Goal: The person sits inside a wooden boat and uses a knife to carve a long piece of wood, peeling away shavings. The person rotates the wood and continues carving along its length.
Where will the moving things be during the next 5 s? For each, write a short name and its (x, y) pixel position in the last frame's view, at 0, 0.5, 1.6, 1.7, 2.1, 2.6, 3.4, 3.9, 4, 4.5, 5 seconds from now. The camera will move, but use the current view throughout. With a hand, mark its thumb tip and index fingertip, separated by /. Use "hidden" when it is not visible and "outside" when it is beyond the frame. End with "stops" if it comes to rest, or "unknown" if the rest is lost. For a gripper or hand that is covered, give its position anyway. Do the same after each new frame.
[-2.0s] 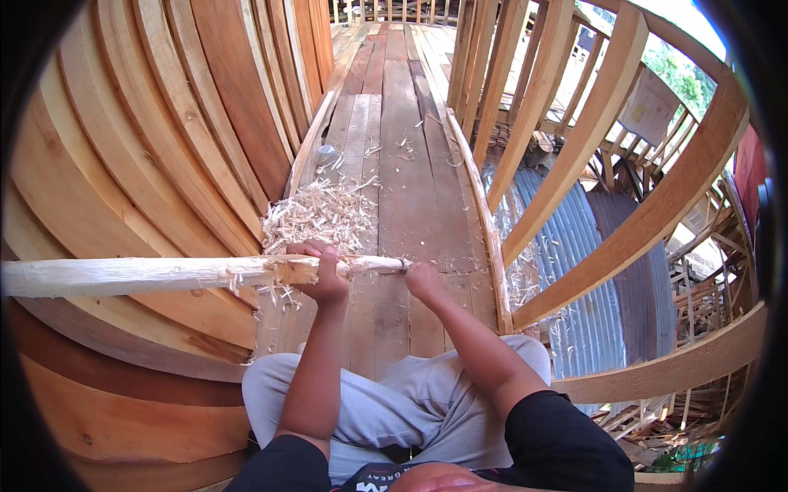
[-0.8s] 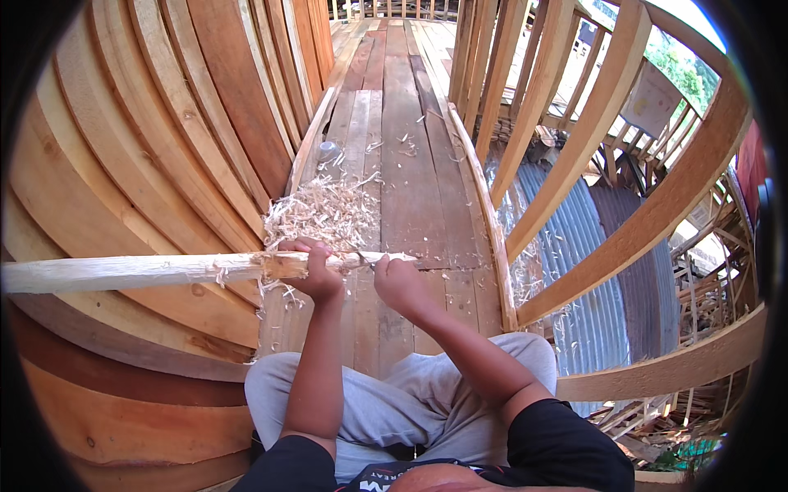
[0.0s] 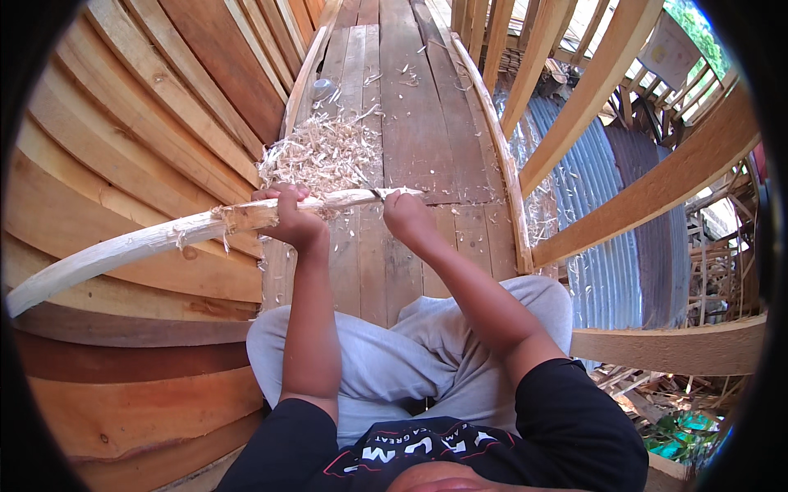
long pale wooden pole: (212, 223) (209, 220) (231, 225) (230, 228) (227, 226) (226, 225) (223, 218) (245, 214) (243, 225) (214, 220) (225, 208)
small carving knife: (376, 193) (384, 193) (378, 191) (353, 189) (373, 192) (378, 196) (406, 194) (417, 196) (399, 199) (376, 195) (386, 193)
left hand: (291, 189)/(273, 195) (291, 189)/(274, 194) (319, 190)/(299, 194) (316, 191)/(297, 195) (312, 192)/(293, 196) (311, 191)/(293, 194) (309, 186)/(291, 190) (334, 191)/(311, 190) (332, 193)/(310, 193) (298, 193)/(278, 194) (318, 185)/(296, 186)
right hand: (392, 191)/(394, 213) (402, 194)/(402, 213) (400, 194)/(402, 212) (392, 193)/(394, 212) (396, 194)/(398, 215) (399, 196)/(403, 213) (419, 195)/(421, 210) (422, 204)/(424, 209) (420, 208)/(421, 214) (401, 201)/(400, 211) (406, 199)/(407, 214)

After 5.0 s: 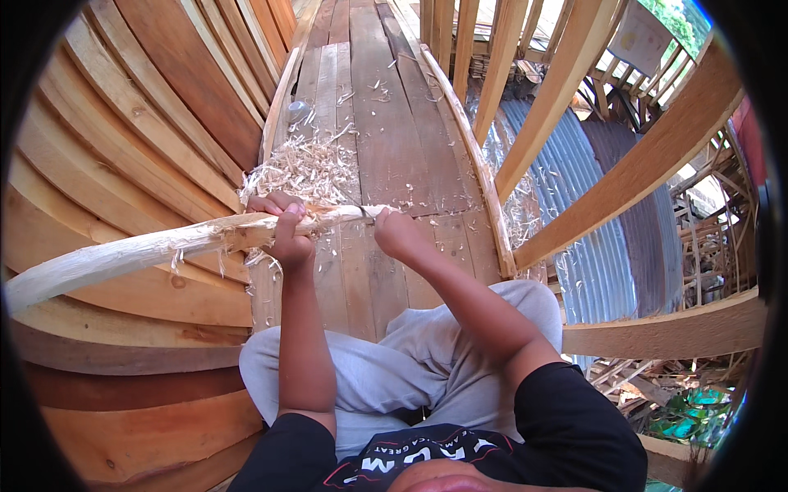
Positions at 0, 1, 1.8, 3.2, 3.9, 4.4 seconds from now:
long pale wooden pole: (207, 236) (222, 228) (209, 232) (207, 242) stops
small carving knife: (363, 210) (384, 211) (368, 210) (348, 211) (381, 212) (379, 210)
left hand: (294, 209)/(273, 211) (309, 204)/(288, 205) (296, 208)/(277, 206) stops

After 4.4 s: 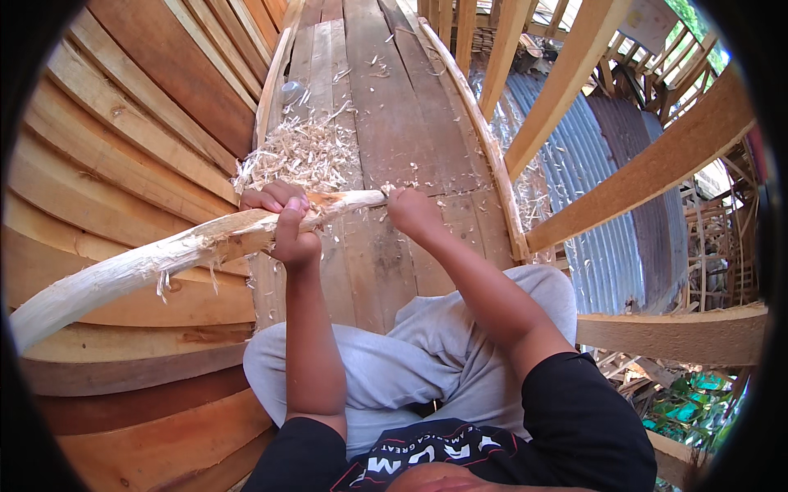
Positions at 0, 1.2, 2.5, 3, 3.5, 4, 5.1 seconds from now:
small carving knife: (384, 193) (366, 194) (343, 195) (337, 196) (333, 200) (376, 196) (373, 196)
left hand: (292, 205)/(270, 206) (281, 204)/(260, 207) (276, 206)/(256, 210) (281, 205)/(259, 208) (278, 205)/(258, 209) (282, 213)/(260, 216) (291, 206)/(269, 205)
right hand: (395, 192)/(397, 204) (390, 194)/(395, 208) (375, 199)/(380, 220) (375, 201)/(380, 217) (373, 201)/(381, 221) (409, 212)/(412, 221) (407, 206)/(409, 219)

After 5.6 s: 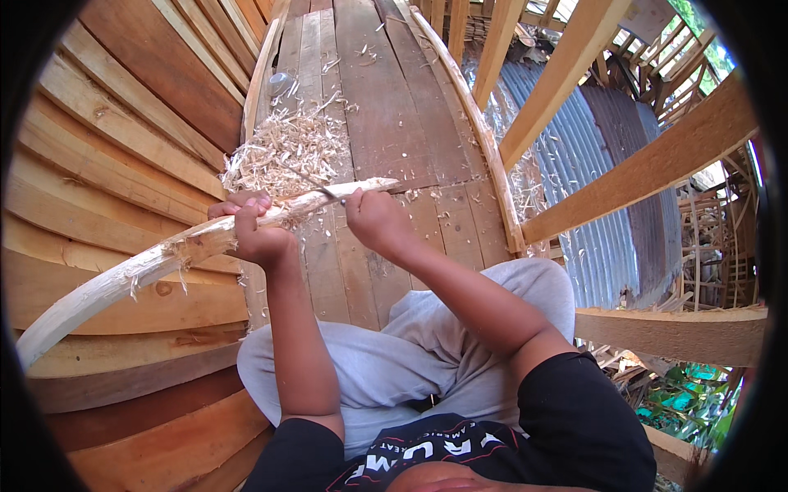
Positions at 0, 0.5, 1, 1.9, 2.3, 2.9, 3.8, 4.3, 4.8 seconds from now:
long pale wooden pole: (175, 251) (185, 248) (186, 245) (185, 249) (184, 244) (185, 248) (188, 248) (184, 248) (223, 250)
small carving knife: (326, 192) (354, 185) (368, 184) (328, 190) (357, 186) (339, 187) (386, 185) (387, 183) (387, 170)
left hand: (251, 203)/(234, 208) (270, 203)/(249, 207) (270, 203)/(248, 206) (269, 204)/(247, 207) (268, 200)/(247, 205) (272, 202)/(249, 206) (274, 203)/(252, 205) (267, 198)/(248, 204) (301, 189)/(282, 197)
right hand: (373, 192)/(377, 208) (387, 183)/(390, 200) (390, 183)/(393, 199) (371, 187)/(377, 208) (381, 187)/(386, 206) (378, 185)/(383, 206) (410, 196)/(412, 210) (408, 192)/(412, 206) (409, 181)/(411, 191)

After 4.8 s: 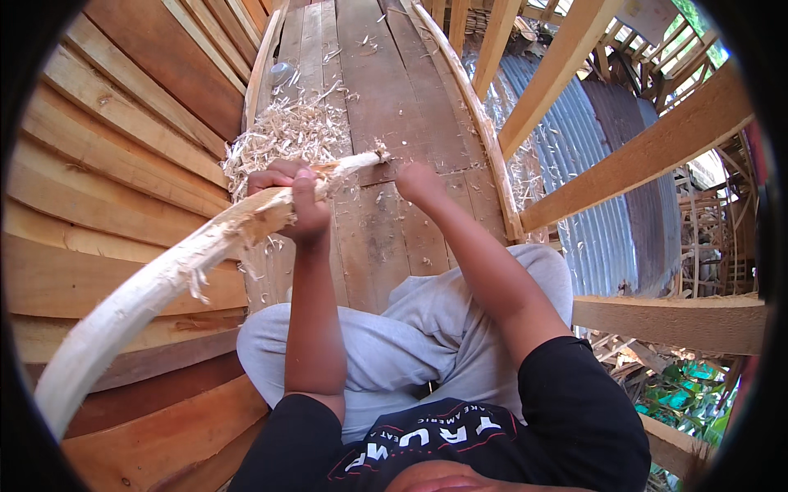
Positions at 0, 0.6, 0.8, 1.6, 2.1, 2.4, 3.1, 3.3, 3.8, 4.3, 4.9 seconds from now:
long pale wooden pole: (222, 234) (166, 222) (166, 225) (167, 227) (169, 223) (164, 236) (167, 253) (171, 254) (191, 265) (161, 273) (152, 267)
small carving knife: (382, 157) (372, 170) (373, 170) (372, 164) (398, 144) (413, 133) (399, 137) (395, 138) (396, 144) (397, 151) (349, 117)
left hand: (298, 173)/(279, 181) (245, 178)/(226, 185) (240, 180)/(224, 187) (241, 179)/(224, 186) (252, 180)/(232, 185) (246, 188)/(225, 193) (243, 197)/(225, 202) (244, 197)/(225, 203) (265, 203)/(243, 209) (241, 211)/(220, 215) (232, 211)/(212, 213)
right hand: (404, 169)/(406, 178) (396, 180)/(398, 187) (390, 176)/(393, 180) (382, 161)/(390, 163) (392, 140)/(408, 149) (416, 147)/(422, 162) (397, 146)/(415, 166) (400, 143)/(417, 160) (400, 144)/(422, 166) (402, 147)/(425, 165) (453, 102)/(442, 119)

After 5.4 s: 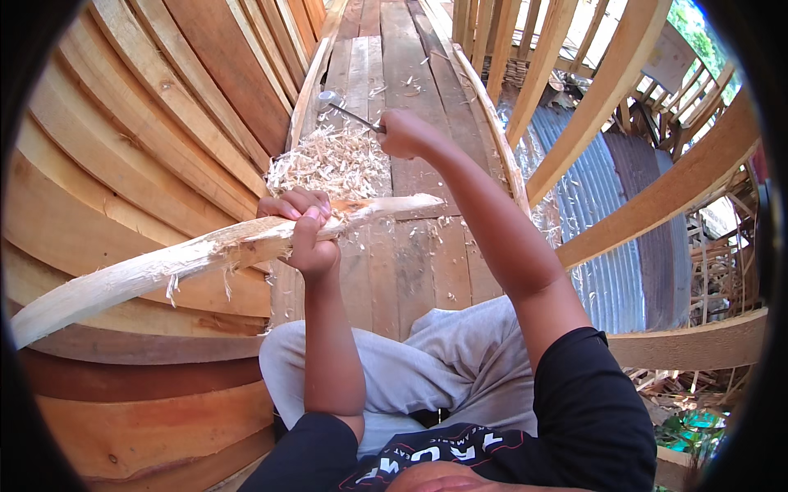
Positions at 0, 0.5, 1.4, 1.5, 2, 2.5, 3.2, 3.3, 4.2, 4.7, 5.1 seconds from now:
long pale wooden pole: (217, 248) (251, 214) (257, 215) (262, 217) (272, 220) (272, 220) (268, 212) (268, 220) (273, 224) (290, 233) (278, 200)
small carving knife: (363, 121) (435, 205) (432, 219) (407, 218) (398, 217) (400, 219) (417, 209) (406, 218) (408, 220) (414, 196) (416, 190)
left hand: (314, 212)/(290, 211) (346, 204)/(322, 168) (307, 208)/(316, 206) (319, 214)/(328, 209) (322, 214)/(329, 207) (319, 212)/(327, 208) (319, 206)/(328, 202) (317, 210)/(325, 204) (324, 223)/(332, 221) (345, 222)/(346, 215) (357, 188)/(330, 160)
right hand: (380, 142)/(394, 144) (446, 217)/(452, 216) (435, 219)/(441, 237) (427, 213)/(431, 229) (423, 210)/(429, 223) (423, 220)/(425, 228) (434, 211)/(439, 223) (430, 212)/(437, 222) (434, 214)/(436, 222) (402, 210)/(417, 202) (409, 201)/(410, 184)

